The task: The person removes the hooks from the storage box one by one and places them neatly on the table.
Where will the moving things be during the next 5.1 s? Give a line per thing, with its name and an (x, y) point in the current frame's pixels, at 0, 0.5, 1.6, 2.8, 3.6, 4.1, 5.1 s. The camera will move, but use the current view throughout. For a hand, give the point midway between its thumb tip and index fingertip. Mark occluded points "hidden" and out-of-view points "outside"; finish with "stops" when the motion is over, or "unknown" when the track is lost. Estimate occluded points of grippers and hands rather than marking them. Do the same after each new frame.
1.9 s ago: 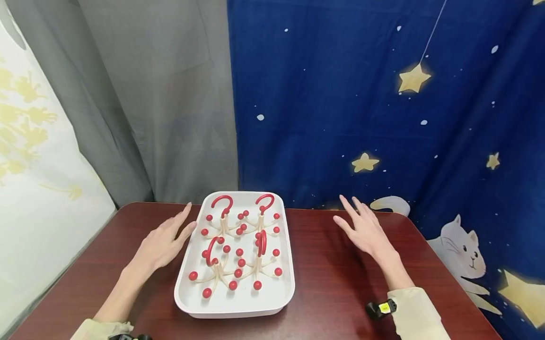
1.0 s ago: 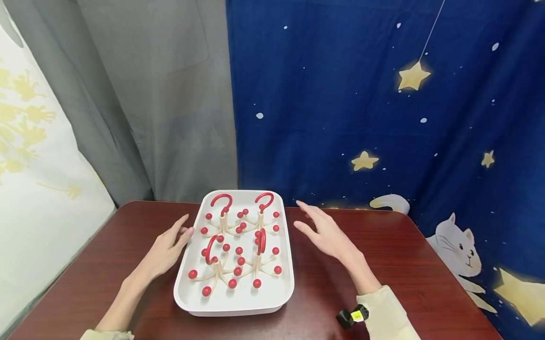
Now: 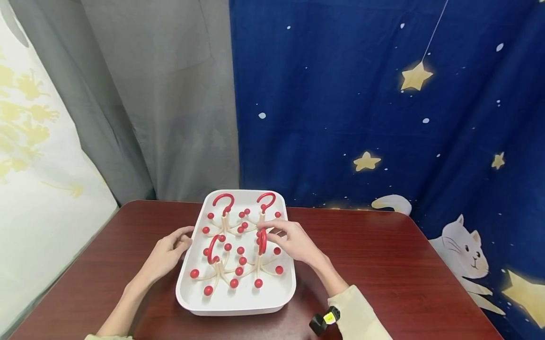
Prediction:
white plastic storage box: (237, 251) (238, 251) (243, 251) (258, 249) (265, 247) stops
red and cream multi-prong hook: (260, 258) (258, 259) (282, 233) (329, 216) stops
left hand: (187, 235) (188, 237) (194, 236) (210, 234) (217, 232) stops
right hand: (255, 233) (257, 234) (289, 207) (339, 198) (342, 201) (342, 203) (339, 199)

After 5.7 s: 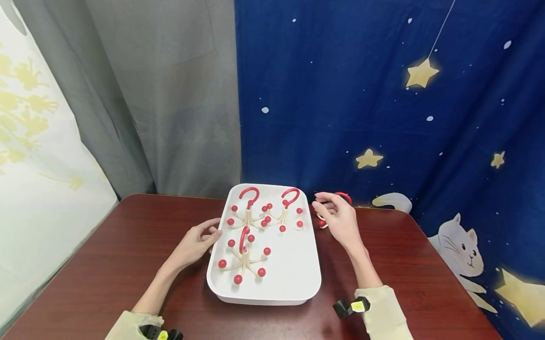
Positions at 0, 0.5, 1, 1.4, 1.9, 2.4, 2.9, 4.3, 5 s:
red and cream multi-prong hook: (245, 256) (245, 256) (245, 256) (245, 256) (244, 259) (245, 256) (261, 240) (341, 227) (371, 224)
right hand: (311, 200) (278, 211) (247, 225) (237, 229) (242, 238) (246, 234) (266, 220) (358, 208) (387, 206)

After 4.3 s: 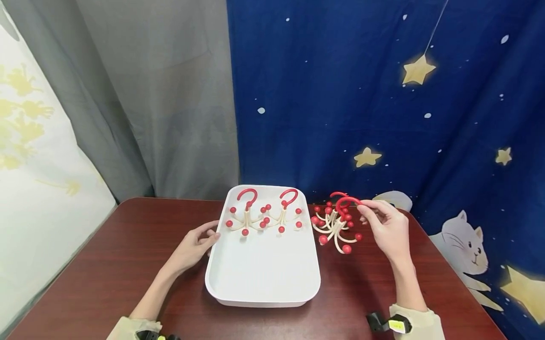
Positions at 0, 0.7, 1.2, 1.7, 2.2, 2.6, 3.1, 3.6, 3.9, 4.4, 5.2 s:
red and cream multi-prong hook: (339, 226) (370, 223) (381, 218) stops
right hand: (356, 206) (386, 204) (397, 199) (396, 201) (395, 205) (397, 205) (390, 202) (362, 197) (343, 194) (320, 195) (296, 194)

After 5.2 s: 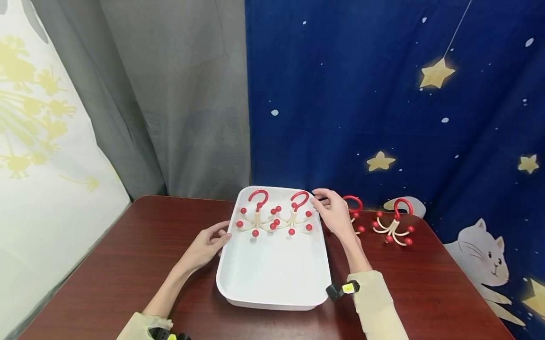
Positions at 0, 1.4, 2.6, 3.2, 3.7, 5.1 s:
red and cream multi-prong hook: (294, 215) (296, 212) (326, 208) (354, 216) (376, 225) (420, 262)
right hand: (308, 196) (304, 195) (341, 191) (375, 202) (397, 214) (445, 253)

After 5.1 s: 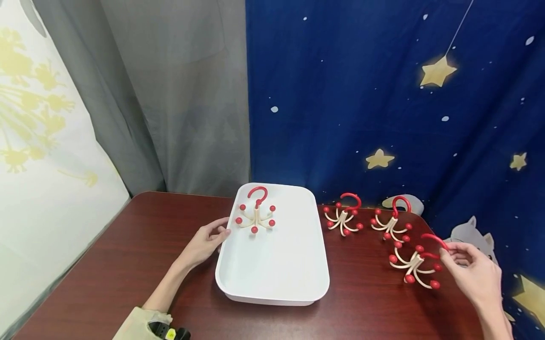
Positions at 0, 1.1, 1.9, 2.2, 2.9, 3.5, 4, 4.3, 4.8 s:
right hand: (442, 251) (444, 252) (426, 230) (407, 225) (366, 213) (335, 199) (312, 190) (299, 189) (280, 187)

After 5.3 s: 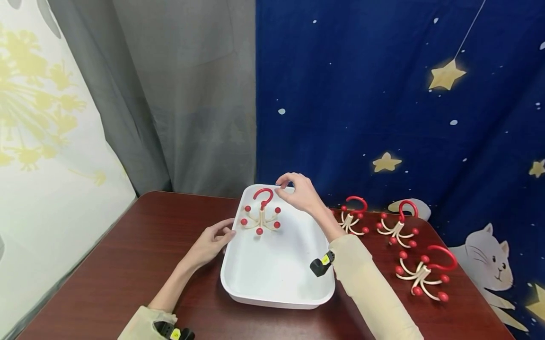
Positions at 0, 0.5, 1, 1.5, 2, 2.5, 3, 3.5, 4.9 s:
red and cream multi-prong hook: (261, 214) (261, 214) (262, 215) (265, 212) (272, 205) (280, 199) (301, 202) (323, 213) (363, 252)
right hand: (272, 188) (264, 191) (261, 199) (267, 196) (277, 188) (289, 182) (313, 184) (336, 195) (378, 239)

